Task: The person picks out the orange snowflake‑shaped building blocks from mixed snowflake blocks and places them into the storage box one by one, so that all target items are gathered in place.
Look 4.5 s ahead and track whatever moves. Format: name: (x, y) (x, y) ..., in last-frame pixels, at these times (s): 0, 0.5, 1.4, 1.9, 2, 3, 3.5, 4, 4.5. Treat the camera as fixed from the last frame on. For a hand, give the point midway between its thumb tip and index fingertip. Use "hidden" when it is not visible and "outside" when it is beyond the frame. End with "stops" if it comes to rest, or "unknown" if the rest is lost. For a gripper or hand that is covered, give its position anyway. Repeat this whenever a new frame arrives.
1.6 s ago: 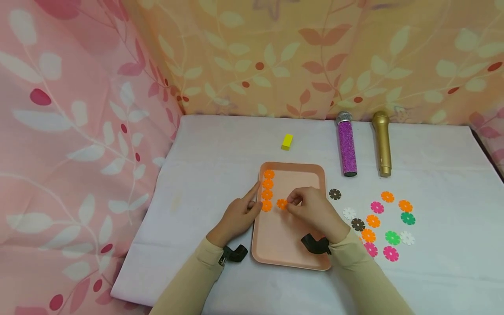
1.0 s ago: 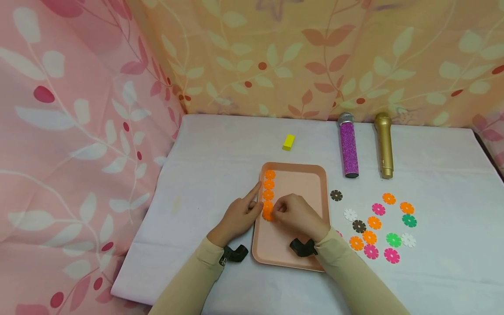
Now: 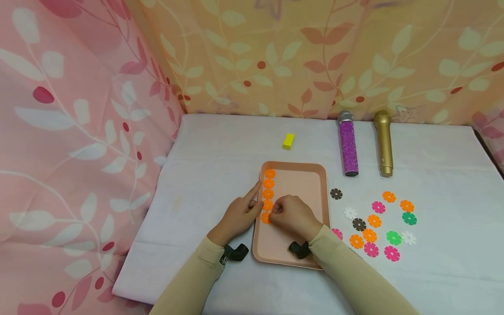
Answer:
orange snowflake block: (357, 242) (357, 242) (357, 242) (357, 242) (357, 242) (357, 242) (357, 242) (351, 231) (336, 214)
right hand: (272, 219) (272, 218) (289, 217) (313, 217) (319, 218) (354, 243) (357, 243) (353, 232) (339, 216)

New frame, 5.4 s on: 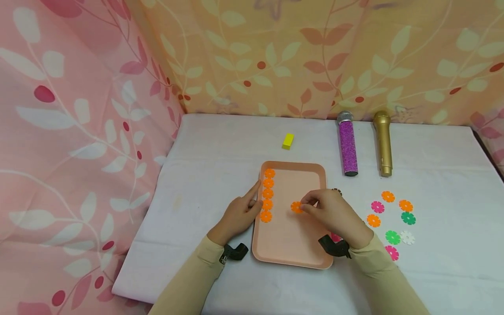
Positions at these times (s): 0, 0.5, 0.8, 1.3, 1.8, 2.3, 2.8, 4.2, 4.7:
orange snowflake block: (297, 207) (279, 214) (271, 221) (266, 227) stops
right hand: (301, 209) (282, 216) (274, 222) (269, 228) (268, 230) (269, 229) (269, 229) (325, 218) (356, 227)

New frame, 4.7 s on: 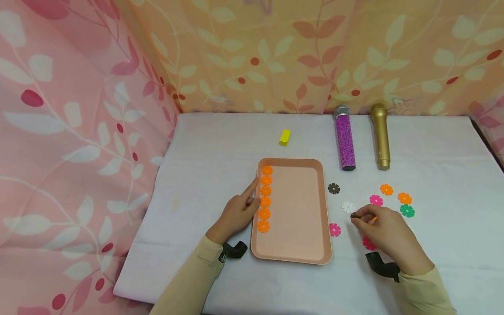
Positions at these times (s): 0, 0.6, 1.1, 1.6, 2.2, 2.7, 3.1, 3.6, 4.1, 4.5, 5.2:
orange snowflake block: (367, 229) (367, 229) (367, 226) (361, 222) (340, 208) (323, 203) (301, 207) (284, 216) (271, 231) (265, 239) (262, 240)
right hand: (354, 222) (368, 231) (370, 228) (367, 222) (346, 212) (327, 207) (308, 210) (290, 221) (279, 232) (275, 239) (273, 240)

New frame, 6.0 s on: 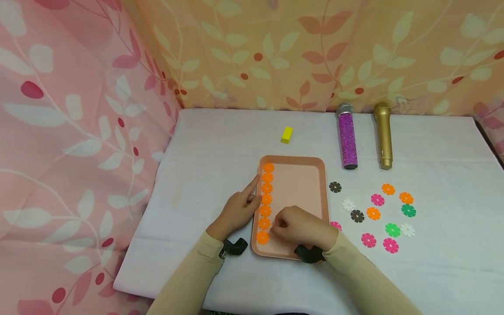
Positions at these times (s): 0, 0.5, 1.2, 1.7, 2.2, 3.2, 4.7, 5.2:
orange snowflake block: (373, 214) (373, 214) (373, 214) (373, 214) (373, 213) (355, 198) (289, 168) (281, 166)
right hand: (277, 235) (297, 219) (345, 210) (374, 213) (378, 215) (362, 198) (293, 167) (283, 165)

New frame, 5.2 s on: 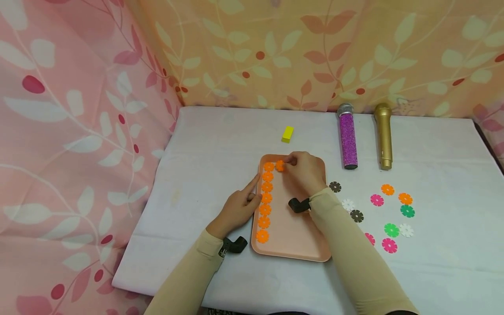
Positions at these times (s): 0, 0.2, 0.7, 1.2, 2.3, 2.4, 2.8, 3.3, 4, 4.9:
right hand: (284, 164) (284, 166) (285, 167) (285, 167) (290, 168) (293, 169) (309, 171) (346, 169) (385, 180) (391, 188)

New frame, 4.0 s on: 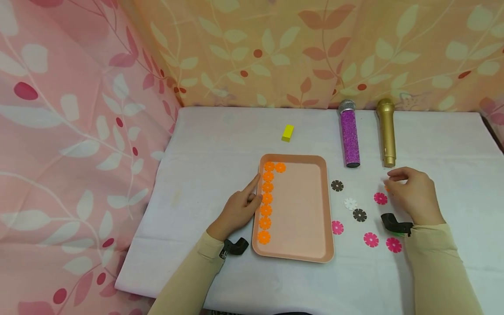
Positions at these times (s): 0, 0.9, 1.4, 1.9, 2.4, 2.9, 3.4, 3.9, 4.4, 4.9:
orange snowflake block: hidden (389, 187) (392, 186) (387, 186) (371, 179) (351, 169) (331, 163) (310, 164) (288, 168) (280, 176)
right hand: (389, 178) (394, 187) (395, 188) (396, 185) (379, 179) (357, 169) (337, 164) (314, 165) (293, 168) (284, 177)

